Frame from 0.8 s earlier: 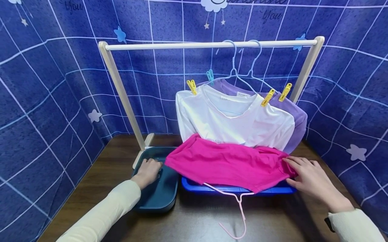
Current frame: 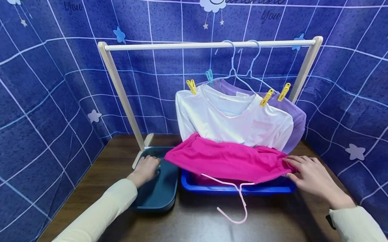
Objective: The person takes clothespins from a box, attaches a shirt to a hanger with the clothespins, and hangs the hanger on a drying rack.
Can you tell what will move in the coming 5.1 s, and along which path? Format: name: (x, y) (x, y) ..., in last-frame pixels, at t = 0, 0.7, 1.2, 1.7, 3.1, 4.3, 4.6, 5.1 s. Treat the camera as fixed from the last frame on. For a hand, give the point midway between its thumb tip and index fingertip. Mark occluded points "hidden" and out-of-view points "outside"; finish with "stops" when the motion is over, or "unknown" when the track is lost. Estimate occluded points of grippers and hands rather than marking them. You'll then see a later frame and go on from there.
pink hanger: (239, 190) (242, 168) (243, 153) (242, 139) (240, 126) stops
blue clothespin: hidden hidden (157, 143) (164, 131) (185, 134) (191, 133) stops
left hand: (154, 168) (153, 158) (154, 143) (161, 130) (178, 133) (185, 132) stops
right hand: (281, 166) (282, 162) (283, 158) (283, 153) (284, 144) stops

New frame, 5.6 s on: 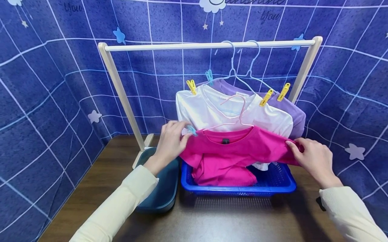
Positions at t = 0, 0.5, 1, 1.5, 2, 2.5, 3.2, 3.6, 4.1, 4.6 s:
left hand: (186, 129) (172, 133) (160, 144) (158, 156) (155, 159) (154, 163) (154, 164) (153, 165) (154, 164) (154, 160)

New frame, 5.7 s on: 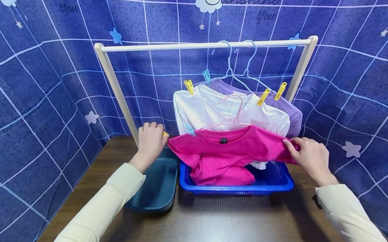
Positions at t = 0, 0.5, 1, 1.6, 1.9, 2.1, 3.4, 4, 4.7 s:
yellow clothespin: (165, 134) (172, 121) (186, 115) (212, 126) (223, 132) (233, 135) hidden hidden hidden
left hand: (162, 133) (169, 121) (184, 114) (211, 126) (223, 132) (233, 136) (272, 130) stops

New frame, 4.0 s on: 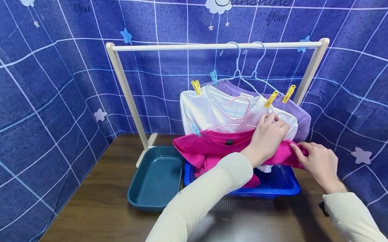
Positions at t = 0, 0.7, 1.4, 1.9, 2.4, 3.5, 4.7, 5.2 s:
pink hanger: (245, 119) (245, 121) (245, 120) (244, 119) (245, 119) (245, 119) (244, 115) (238, 104)
blue clothespin: (196, 130) (196, 131) (196, 131) (196, 130) (196, 130) (196, 130) (193, 126) (187, 117)
yellow clothespin: hidden hidden (278, 134) (278, 133) (278, 133) (277, 133) (277, 131) (273, 123)
left hand: (280, 130) (280, 132) (269, 133) (256, 137) (226, 135) (179, 135) (172, 134) (165, 126)

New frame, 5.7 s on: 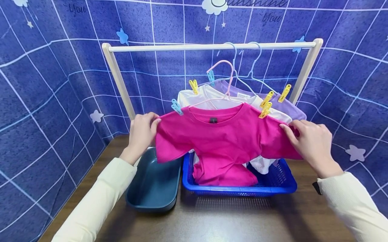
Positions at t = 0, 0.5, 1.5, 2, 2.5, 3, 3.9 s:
magenta T-shirt: (219, 143) (214, 136) (207, 127) (207, 127) (205, 130) (207, 132) (211, 132)
pink hanger: (228, 92) (220, 79) (210, 63) (208, 64) (204, 69) (204, 72) (207, 73)
blue clothespin: (177, 107) (169, 95) (160, 76) (160, 77) (159, 84) (161, 87) (173, 85)
yellow clothespin: (266, 110) (258, 98) (246, 81) (243, 80) (238, 85) (238, 88) (239, 90)
left hand: (155, 119) (146, 107) (137, 88) (138, 89) (140, 97) (143, 102) (143, 111)
right hand: (283, 127) (277, 116) (264, 100) (262, 98) (258, 103) (261, 107) (273, 114)

